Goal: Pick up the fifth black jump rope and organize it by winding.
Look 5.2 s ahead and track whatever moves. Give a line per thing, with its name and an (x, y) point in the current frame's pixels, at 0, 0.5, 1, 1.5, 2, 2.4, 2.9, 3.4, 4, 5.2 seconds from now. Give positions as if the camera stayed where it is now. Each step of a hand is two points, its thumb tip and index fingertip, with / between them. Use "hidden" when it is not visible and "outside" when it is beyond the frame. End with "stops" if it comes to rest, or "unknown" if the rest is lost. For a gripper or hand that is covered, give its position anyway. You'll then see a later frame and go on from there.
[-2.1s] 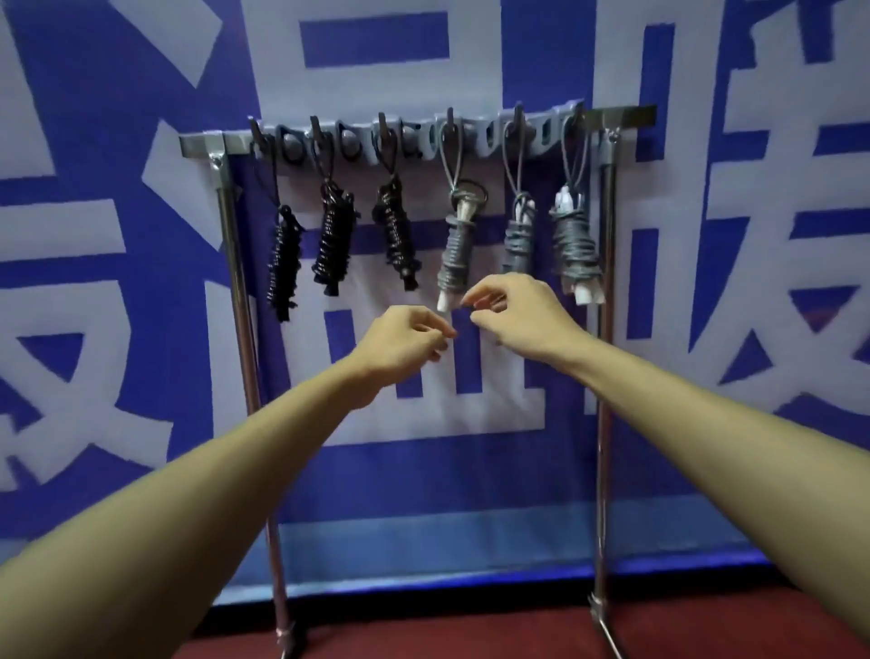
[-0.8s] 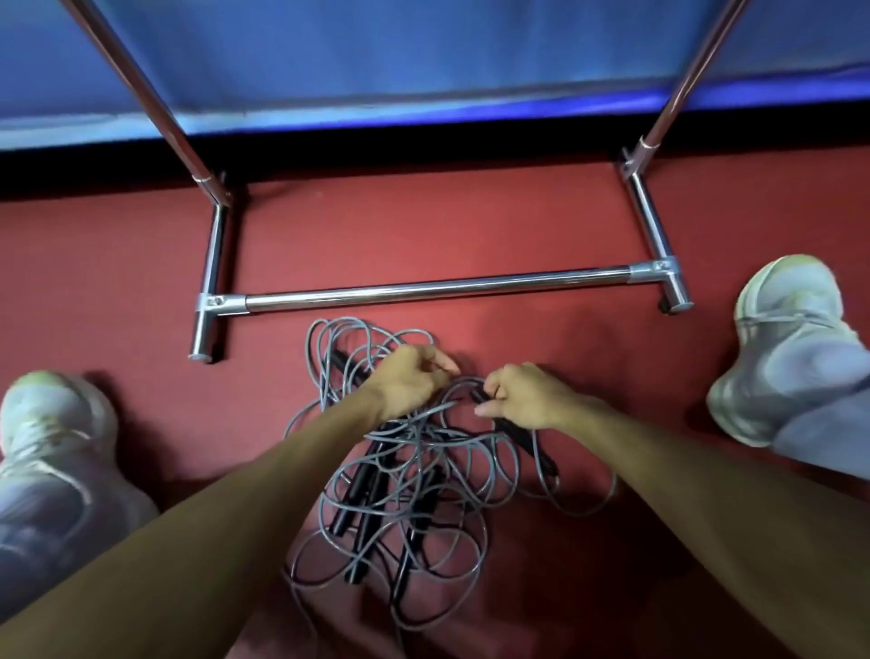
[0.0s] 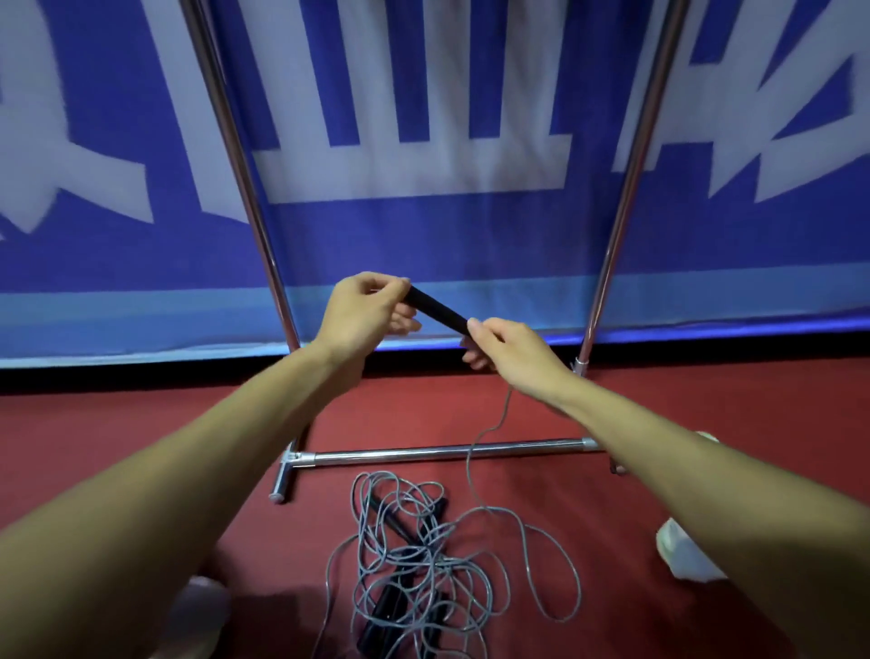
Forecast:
gray jump rope with black handles: (440, 312) (405, 291) (365, 335) (339, 344) (424, 376) (353, 295) (341, 330) (421, 357) (323, 275) (319, 257)
left hand: (401, 284)/(413, 298) (421, 316)/(416, 311) (386, 351)/(393, 348) (367, 350)/(363, 349) (447, 397)/(460, 393) (375, 282)/(383, 282) (381, 333)/(383, 325) (452, 369)/(457, 366) (358, 261)/(365, 271) (341, 242)/(336, 243)
right hand: (467, 323)/(465, 349) (420, 299)/(434, 299) (401, 342)/(407, 318) (414, 378)/(411, 375) (457, 298)/(455, 290) (437, 368)/(405, 359) (420, 331)/(416, 328) (463, 281)/(467, 281) (408, 376)/(375, 359) (417, 374)/(383, 355)

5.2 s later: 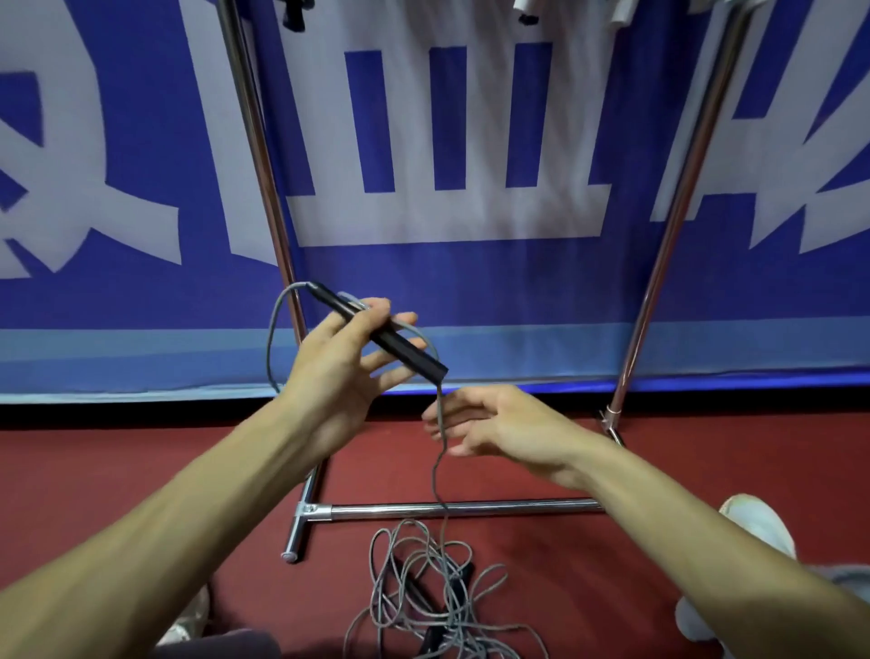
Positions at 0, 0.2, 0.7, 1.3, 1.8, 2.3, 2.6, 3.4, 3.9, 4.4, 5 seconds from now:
gray jump rope with black handles: (383, 334) (375, 342) (450, 452) (376, 332) (397, 367) (450, 445) (423, 376) (446, 468) (469, 418) (380, 349) (473, 499)
left hand: (389, 303)/(386, 305) (382, 308)/(386, 309) (468, 459)/(470, 464) (381, 299)/(387, 311) (415, 342)/(417, 340) (478, 442)/(478, 442) (445, 360)/(444, 358) (470, 461)/(478, 452) (494, 406)/(497, 407) (384, 325)/(388, 332) (498, 502)/(505, 494)
right hand: (463, 444)/(427, 423) (464, 421)/(458, 416) (518, 338)/(514, 329) (455, 458)/(442, 465) (460, 400)/(468, 409) (518, 345)/(516, 355) (487, 414)/(472, 393) (508, 378)/(510, 361) (508, 391)/(502, 377) (433, 489)/(420, 483) (531, 352)/(520, 340)

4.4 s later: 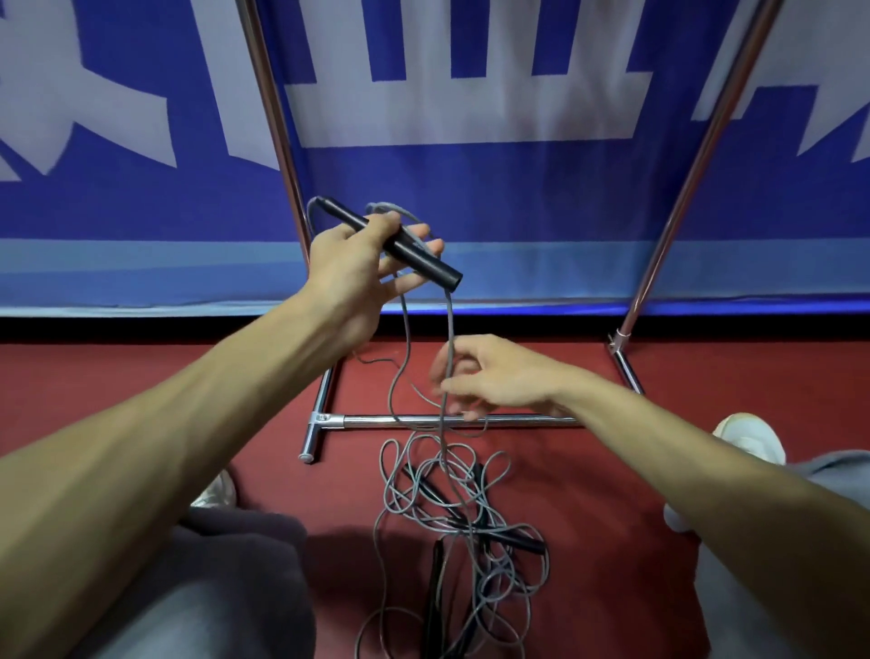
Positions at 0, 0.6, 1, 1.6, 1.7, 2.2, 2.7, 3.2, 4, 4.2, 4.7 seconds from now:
gray jump rope with black handles: (394, 245) (485, 398) (490, 338) (404, 272) (410, 287) (484, 420) (447, 294) (401, 273) (444, 297) (415, 277) (417, 322)
left hand: (399, 217)/(403, 224) (510, 400)/(517, 394) (518, 326)/(519, 326) (410, 247)/(416, 243) (416, 265)/(427, 260) (511, 420)/(520, 422) (465, 273)/(467, 284) (410, 237)/(418, 253) (466, 271)/(466, 277) (428, 243)/(429, 253) (441, 296)/(442, 303)
right hand: (446, 388)/(433, 382) (553, 253)/(541, 241) (552, 242)/(526, 266) (471, 358)/(465, 367) (489, 323)/(476, 327) (544, 254)/(542, 243) (508, 328)/(486, 316) (482, 345)/(476, 339) (504, 309)/(482, 313) (462, 360)/(451, 362) (503, 310)/(502, 314)

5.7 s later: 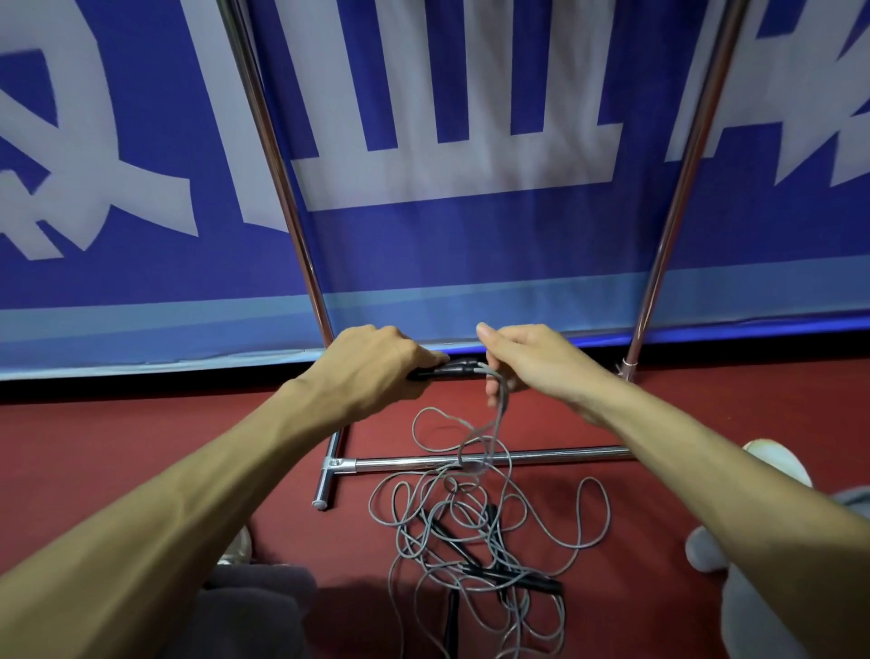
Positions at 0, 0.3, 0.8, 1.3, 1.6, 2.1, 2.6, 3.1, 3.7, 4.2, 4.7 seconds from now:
gray jump rope with black handles: (442, 370) (451, 379) (483, 343) (488, 322) (471, 315) (408, 247) (417, 281) (415, 297) (510, 358) (423, 285) (450, 376)
left hand: (432, 367)/(454, 348) (438, 378)/(451, 362) (490, 366)/(477, 364) (484, 348)/(469, 345) (463, 332)/(438, 345) (431, 274)/(414, 287) (441, 285)/(444, 297) (422, 315)/(388, 325) (497, 360)/(463, 381) (385, 293)/(402, 320) (421, 345)/(404, 369)
right hand: (472, 323)/(489, 368) (464, 369)/(497, 400) (521, 290)/(533, 317) (558, 264)/(544, 297) (550, 259)/(538, 302) (443, 369)/(462, 389) (444, 410)/(464, 432) (486, 346)/(489, 359) (517, 311)/(523, 315) (469, 348)/(461, 359) (475, 347)/(468, 362)

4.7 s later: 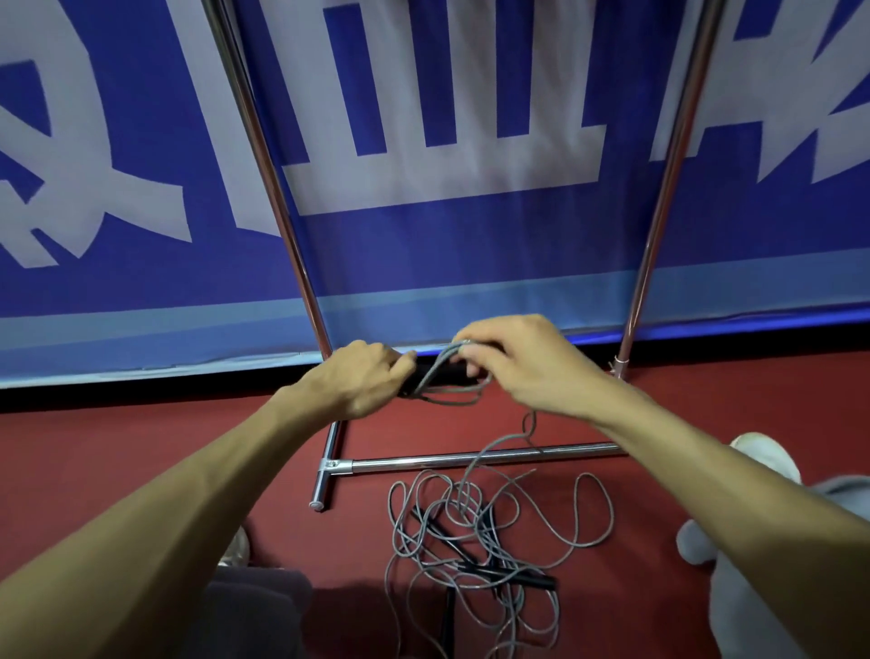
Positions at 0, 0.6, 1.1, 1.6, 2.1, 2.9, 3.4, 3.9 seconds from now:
gray jump rope with black handles: (438, 375) (489, 376) (494, 404) (439, 320) (386, 347) (475, 429) (475, 377) (408, 310)
left hand: (410, 345)/(395, 369) (493, 399)/(473, 353) (467, 436)/(470, 432) (412, 354)/(425, 353) (369, 359)/(373, 355) (448, 467)/(462, 432) (443, 411)/(447, 401) (397, 342)/(411, 305)
right hand: (461, 346)/(454, 361) (511, 323)/(505, 346) (496, 336)/(492, 362) (494, 292)/(485, 310) (426, 411)/(420, 413) (463, 372)/(478, 389) (490, 313)/(494, 349) (443, 394)/(429, 385)

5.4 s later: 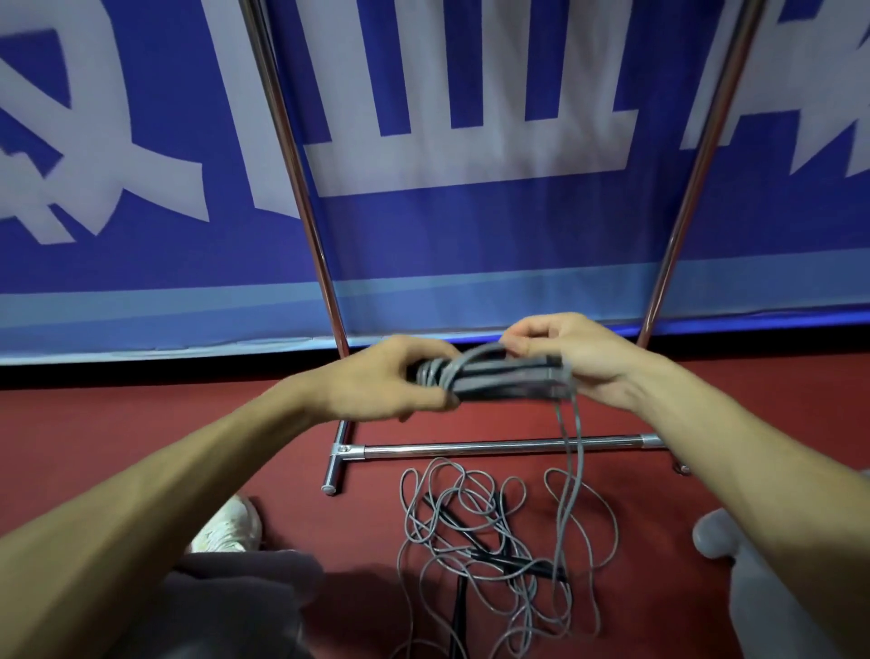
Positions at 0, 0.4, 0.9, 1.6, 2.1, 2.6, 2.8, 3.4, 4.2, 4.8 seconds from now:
gray jump rope with black handles: (487, 376) (414, 282) (437, 348) (516, 432) (460, 298) (432, 307) (426, 310) (510, 410) (447, 304) (459, 398)
left hand: (455, 403)/(460, 391) (407, 309)/(419, 299) (436, 370)/(422, 348) (510, 468)/(500, 429) (445, 313)/(459, 307) (429, 317)/(431, 314) (429, 331)/(415, 313) (508, 443)/(516, 401) (445, 311)/(460, 276) (468, 417)/(467, 390)
right hand: (501, 349)/(499, 349) (452, 383)/(447, 394) (472, 428)/(456, 416) (498, 355)/(514, 348) (487, 324)/(479, 367) (487, 413)/(495, 396) (482, 387)/(488, 387) (506, 346)/(509, 344) (484, 392)/(468, 377) (505, 391)/(468, 398)

